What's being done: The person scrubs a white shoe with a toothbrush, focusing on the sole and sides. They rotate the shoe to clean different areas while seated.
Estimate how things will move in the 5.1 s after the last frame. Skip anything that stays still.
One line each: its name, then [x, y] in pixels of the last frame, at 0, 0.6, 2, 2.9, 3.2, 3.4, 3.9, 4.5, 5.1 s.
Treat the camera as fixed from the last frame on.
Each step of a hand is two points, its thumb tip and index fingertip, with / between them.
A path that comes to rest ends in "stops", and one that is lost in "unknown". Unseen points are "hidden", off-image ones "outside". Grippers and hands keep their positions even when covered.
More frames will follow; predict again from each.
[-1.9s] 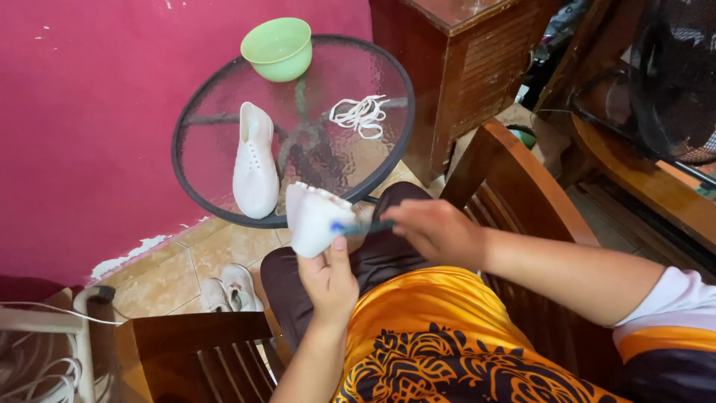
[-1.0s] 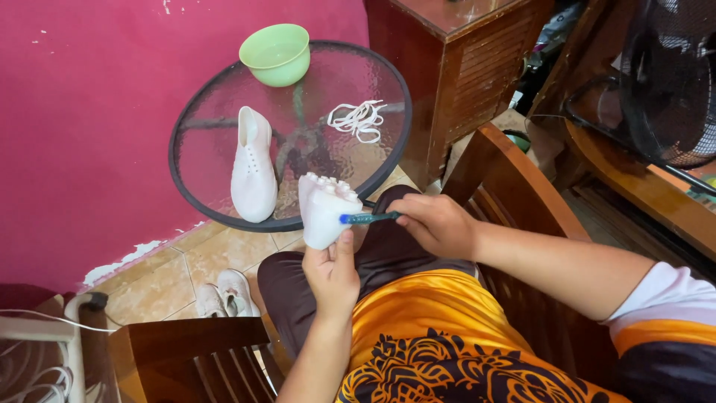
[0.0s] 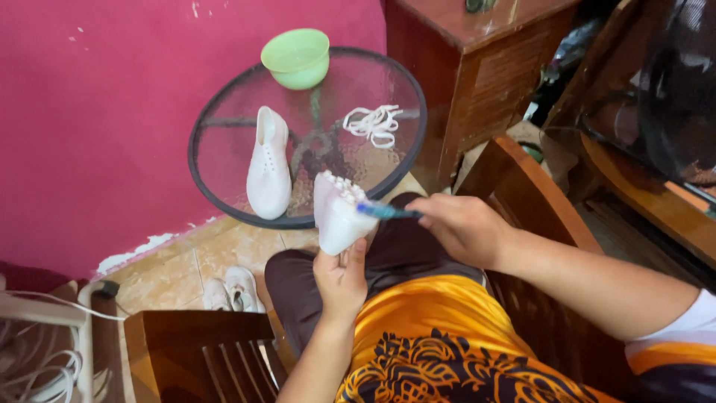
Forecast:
blue toothbrush: [394, 212] [395, 183] [380, 250] [378, 234] [385, 209] [379, 217] [380, 238] [381, 246] [383, 239]
left hand: [360, 238]/[355, 223] [368, 248]/[365, 231] [362, 259]/[353, 244] [352, 254]/[345, 241] [347, 256]/[338, 242] [352, 252]/[344, 236] [361, 255]/[353, 240] [360, 255]/[353, 244] [356, 263]/[351, 246]
right hand: [419, 220]/[405, 206] [428, 195]/[402, 175] [426, 250]/[389, 251] [430, 237]/[393, 232] [423, 220]/[396, 210] [423, 228]/[384, 218] [424, 240]/[385, 242] [432, 244]/[390, 243] [435, 242]/[391, 241]

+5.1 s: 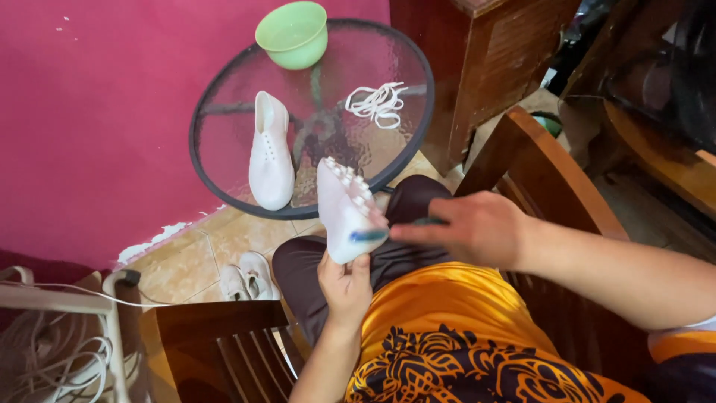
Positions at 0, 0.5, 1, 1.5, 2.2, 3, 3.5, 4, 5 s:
white studded shoe: [349, 209] [347, 209] [348, 209] [344, 206] [339, 194] [336, 184] stops
blue toothbrush: [389, 231] [389, 219] [401, 194] [384, 240] [388, 209] [391, 194] [384, 198] [393, 178] [394, 177]
left hand: [362, 255]/[357, 237] [362, 250]/[360, 239] [362, 249]/[360, 242] [352, 248]/[354, 237] [354, 227]/[349, 212] [357, 211]/[356, 197] [354, 216]/[351, 201] [359, 218]/[357, 205] [355, 222]/[352, 207]
right hand: [445, 232]/[398, 233] [443, 224]/[400, 220] [445, 202]/[402, 196] [434, 240]/[388, 242] [428, 214]/[387, 214] [413, 196]/[395, 186] [407, 208]/[392, 190] [419, 184]/[408, 176] [422, 188]/[417, 176]

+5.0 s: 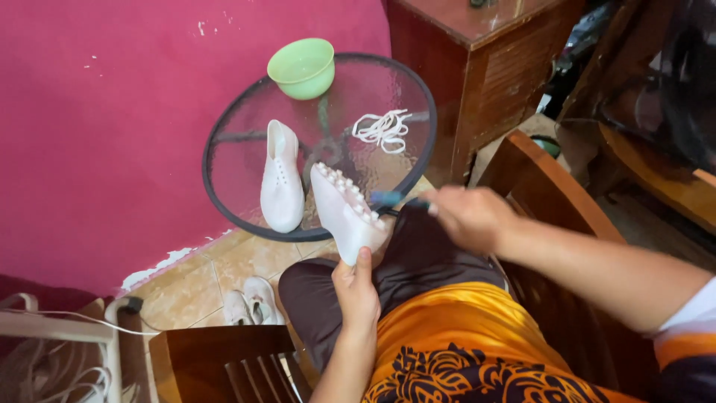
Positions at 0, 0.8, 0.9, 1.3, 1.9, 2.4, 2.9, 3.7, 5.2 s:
blue toothbrush: [404, 200] [399, 226] [403, 203] [396, 228] [402, 220] [398, 218] [404, 208] [394, 241] [416, 182]
right hand: [431, 210]/[426, 199] [427, 229]/[417, 214] [433, 209]/[423, 195] [426, 232]/[414, 218] [432, 225]/[415, 214] [428, 225]/[411, 219] [430, 216]/[419, 200] [421, 239]/[409, 226] [439, 194]/[427, 189]

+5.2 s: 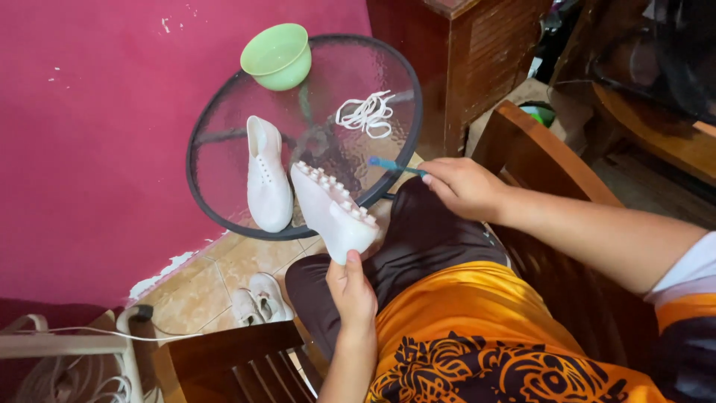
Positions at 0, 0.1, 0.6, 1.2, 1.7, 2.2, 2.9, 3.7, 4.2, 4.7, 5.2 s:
white studded shoe: [332, 212] [333, 208] [332, 210] [327, 212] [329, 212] [329, 243] [370, 251] [372, 253] stops
blue toothbrush: [402, 168] [391, 199] [383, 230] [384, 203] [376, 221] [386, 204] [376, 223] [376, 229] [386, 222] [399, 200] [405, 190]
left hand: [351, 249]/[348, 228] [351, 248]/[347, 228] [353, 247]/[351, 228] [338, 252]/[334, 229] [334, 256]/[334, 225] [339, 287]/[328, 256] [344, 236]/[354, 226] [336, 238]/[348, 230] [348, 239]/[360, 239] [358, 240]/[365, 242] [354, 237]/[362, 247]
right hand: [427, 178]/[414, 174] [413, 207]/[398, 194] [409, 225]/[394, 223] [407, 210]/[390, 205] [404, 219]/[387, 217] [409, 216]/[390, 206] [400, 225]/[396, 220] [404, 225]/[394, 216] [410, 218]/[402, 211] [423, 193]/[413, 191] [427, 188]/[423, 184]

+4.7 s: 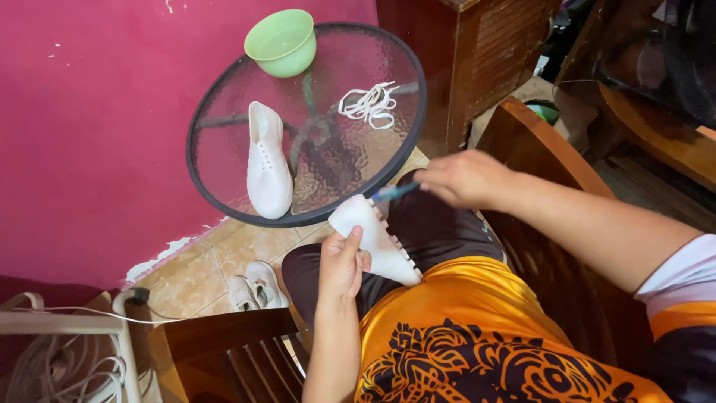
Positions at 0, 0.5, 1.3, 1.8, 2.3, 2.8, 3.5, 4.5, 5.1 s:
blue toothbrush: [398, 190] [405, 181] [406, 174] [391, 198] [383, 227] [395, 213] [385, 234] [393, 200] [383, 215]
left hand: [356, 229]/[363, 231] [352, 226]/[360, 237] [356, 220]/[368, 219] [354, 218]/[368, 218] [349, 223]/[359, 219] [347, 223]/[357, 219] [343, 224]/[351, 218] [341, 221]/[349, 212] [350, 227]/[354, 220]
right hand: [423, 184]/[413, 182] [428, 179]/[423, 175] [430, 172]/[424, 169] [415, 195]/[407, 188] [407, 218]/[397, 210] [418, 204]/[412, 197] [407, 227]/[398, 218] [417, 195]/[409, 190] [406, 210]/[406, 204]

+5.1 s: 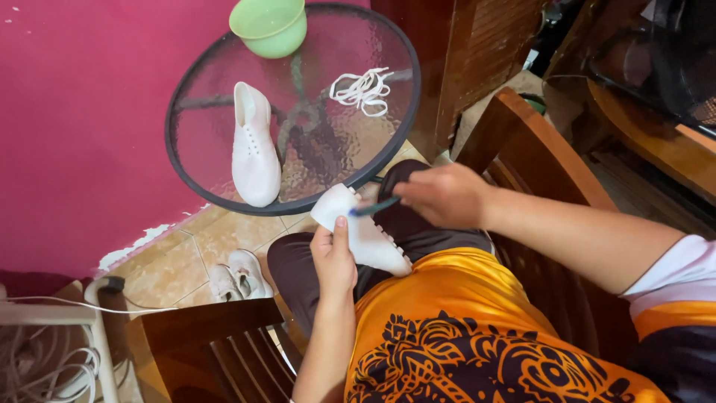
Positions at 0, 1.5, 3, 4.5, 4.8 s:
blue toothbrush: [378, 206] [401, 162] [387, 171] [404, 174] [388, 186]
left hand: [343, 218]/[347, 210] [357, 219]/[366, 213] [363, 225]/[371, 221] [351, 221]/[360, 216] [354, 219]/[362, 215]
right hand: [402, 202]/[401, 196] [430, 163]/[425, 161] [414, 170]/[400, 165] [432, 167]/[421, 164] [417, 178]/[402, 176]

